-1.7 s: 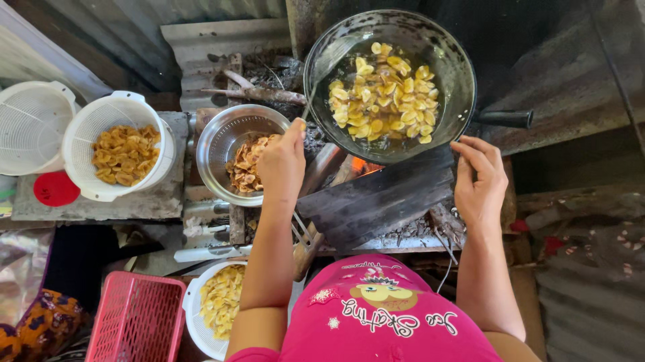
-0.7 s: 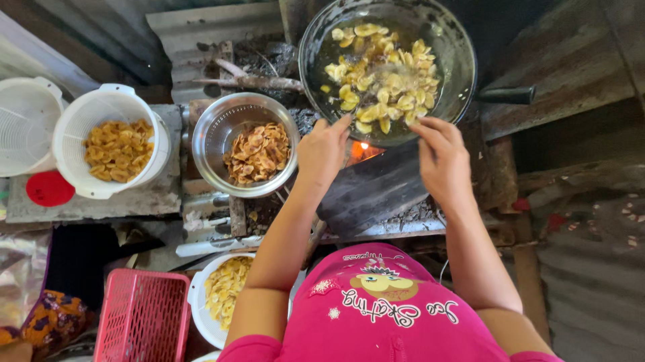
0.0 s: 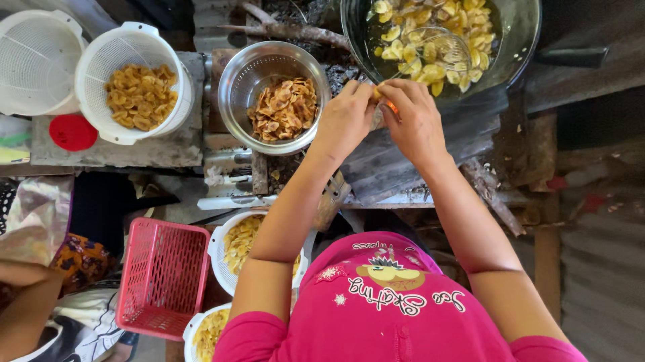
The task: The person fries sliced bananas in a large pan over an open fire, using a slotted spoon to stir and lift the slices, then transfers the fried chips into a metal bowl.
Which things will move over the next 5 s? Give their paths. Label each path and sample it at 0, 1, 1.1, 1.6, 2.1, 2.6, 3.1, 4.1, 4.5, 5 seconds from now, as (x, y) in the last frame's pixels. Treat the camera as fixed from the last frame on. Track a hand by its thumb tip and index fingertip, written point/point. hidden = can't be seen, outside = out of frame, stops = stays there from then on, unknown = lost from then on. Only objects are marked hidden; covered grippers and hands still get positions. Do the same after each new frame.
wire skimmer spoon with wooden handle: (408, 70) (377, 28) (372, 8) outside (444, 24) (377, 48) (377, 65) (385, 39) (377, 12) (418, 22)
left hand: (373, 103)/(373, 96) (329, 25)/(328, 24) (324, 1)/(320, 2) outside (386, 41)/(382, 39) (324, 84)/(334, 64) (332, 108)/(334, 92) (347, 96)/(347, 81) (329, 68)/(329, 57) (369, 43)/(371, 37)
right hand: (385, 109)/(383, 88) (502, 105)/(503, 91) (501, 106)/(502, 91) (507, 105)/(507, 90) (519, 98)/(519, 82) (500, 97)/(497, 81) (501, 96)/(499, 80) (509, 98)/(506, 82) (496, 102)/(498, 84) (500, 102)/(503, 82)

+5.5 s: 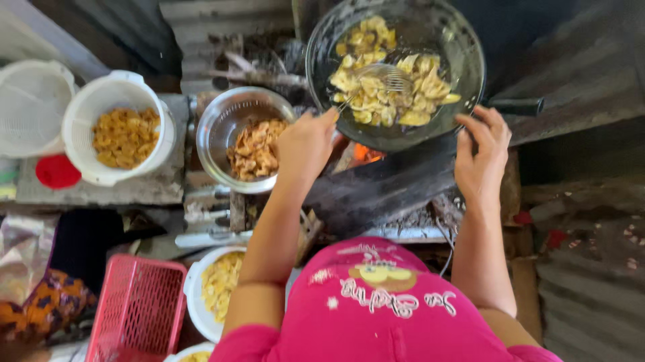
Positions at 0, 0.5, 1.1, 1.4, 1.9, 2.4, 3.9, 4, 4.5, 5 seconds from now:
wire skimmer spoon with wooden handle: (361, 90) (354, 89) (373, 83) (375, 101) (347, 42) (376, 90) (361, 82) (350, 59) (362, 83) (354, 77)
left hand: (334, 124)/(337, 111) (325, 129)/(328, 119) (340, 103)/(340, 99) (350, 138)/(355, 127) (318, 61)/(317, 59) (332, 99)/(341, 101) (313, 134)/(320, 117) (312, 110)/(318, 92) (326, 128)/(328, 127) (322, 124)/(327, 107)
right hand: (462, 135)/(461, 120) (471, 135)/(466, 119) (470, 134)/(466, 119) (468, 135)/(463, 120) (475, 142)/(473, 127) (483, 140)/(476, 129) (464, 139)/(468, 120) (463, 139)/(466, 120) (465, 137)/(465, 120) (460, 138)/(458, 123)

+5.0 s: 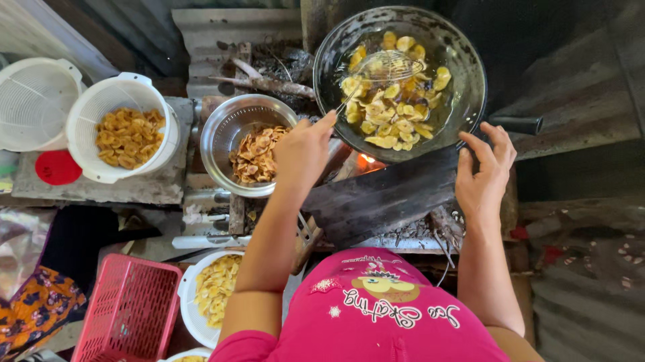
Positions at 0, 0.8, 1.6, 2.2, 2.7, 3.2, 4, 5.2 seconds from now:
wire skimmer spoon with wooden handle: (361, 86) (348, 84) (366, 63) (397, 70) (347, 103) (349, 116) (330, 50) (344, 103)
left hand: (327, 131)/(333, 115) (305, 120)/(311, 107) (330, 90)/(334, 83) (376, 68)/(375, 70) (289, 121)/(309, 113) (316, 146)/(322, 134) (303, 95)/(305, 87) (301, 126)/(292, 132)
right hand: (464, 151)/(462, 136) (484, 158)/(477, 147) (480, 158)/(475, 147) (476, 157)/(473, 146) (469, 158)/(463, 147) (453, 151)/(450, 141) (475, 150)/(476, 135) (470, 149)/(473, 135)

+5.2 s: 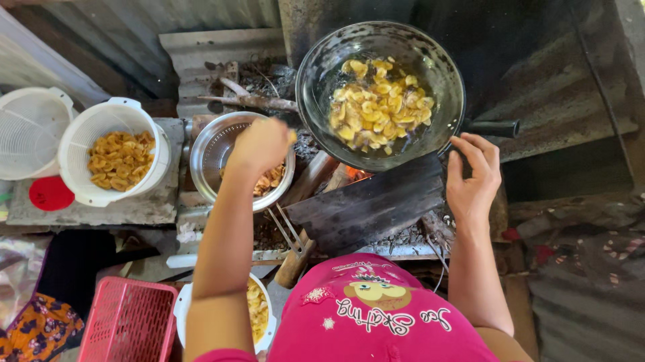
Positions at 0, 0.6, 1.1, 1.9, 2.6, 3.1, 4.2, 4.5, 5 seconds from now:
wire skimmer spoon with wooden handle: (331, 113) (362, 103) (361, 106) (334, 62) (361, 102) (389, 85) (327, 76) (353, 93) (351, 114)
left hand: (290, 137)/(281, 142) (326, 144)/(327, 126) (333, 142)/(338, 128) (298, 86)/(297, 75) (320, 128)/(326, 113) (345, 99)/(360, 90) (296, 107)/(297, 91) (319, 126)/(320, 122) (323, 150)/(327, 133)
right hand: (455, 153)/(456, 139) (460, 156)/(461, 142) (455, 162)/(455, 148) (462, 170)/(463, 155) (462, 168)/(463, 154) (459, 168)/(460, 154) (452, 162)/(452, 149) stops

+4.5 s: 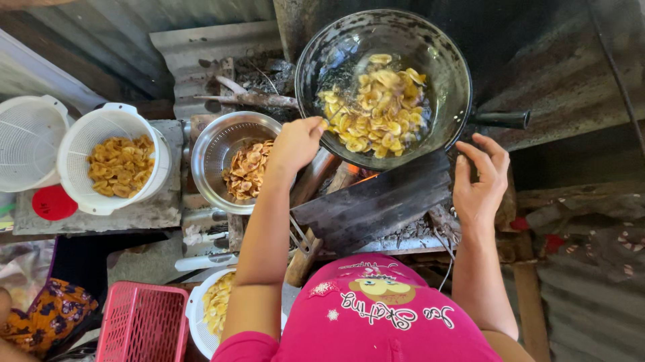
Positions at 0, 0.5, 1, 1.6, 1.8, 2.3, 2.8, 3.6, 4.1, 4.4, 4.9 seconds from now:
wire skimmer spoon with wooden handle: (355, 90) (354, 113) (336, 123) (359, 132) (345, 114) (345, 118) (340, 76) (408, 59) (343, 91) (336, 113) (334, 126)
left hand: (322, 126)/(322, 121) (327, 150)/(330, 133) (290, 146)/(290, 151) (322, 167)/(328, 150) (315, 158)/(319, 142) (312, 155)/(319, 141) (322, 105)/(321, 99) (378, 70)/(389, 57) (300, 104)/(311, 101) (303, 131)/(303, 131) (299, 156)/(299, 155)

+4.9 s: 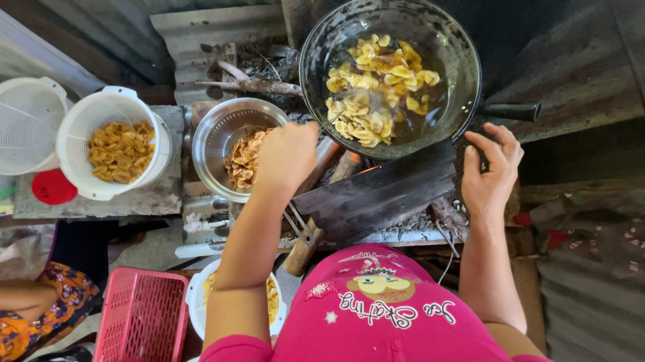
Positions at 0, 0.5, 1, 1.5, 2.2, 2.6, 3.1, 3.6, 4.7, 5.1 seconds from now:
wire skimmer spoon with wooden handle: (341, 113) (342, 107) (344, 102) (347, 98) (327, 67) (340, 68) (324, 25) (369, 100) (414, 87) (460, 99)
left hand: (305, 144)/(304, 143) (303, 137)/(303, 140) (308, 127)/(309, 129) (308, 119)/(314, 115) (293, 101)/(299, 91) (320, 101)/(323, 97) (297, 58)/(295, 51) (324, 104)/(325, 105) (373, 165)/(376, 141) (342, 154)/(344, 136)
right hand: (470, 149)/(468, 136) (472, 149)/(472, 133) (470, 147)/(471, 133) (466, 149)/(465, 135) (471, 150)/(471, 136) (468, 151)/(470, 136) (472, 157)/(474, 143) (483, 162)/(486, 146) (416, 139)/(410, 129) (521, 136)/(527, 117)

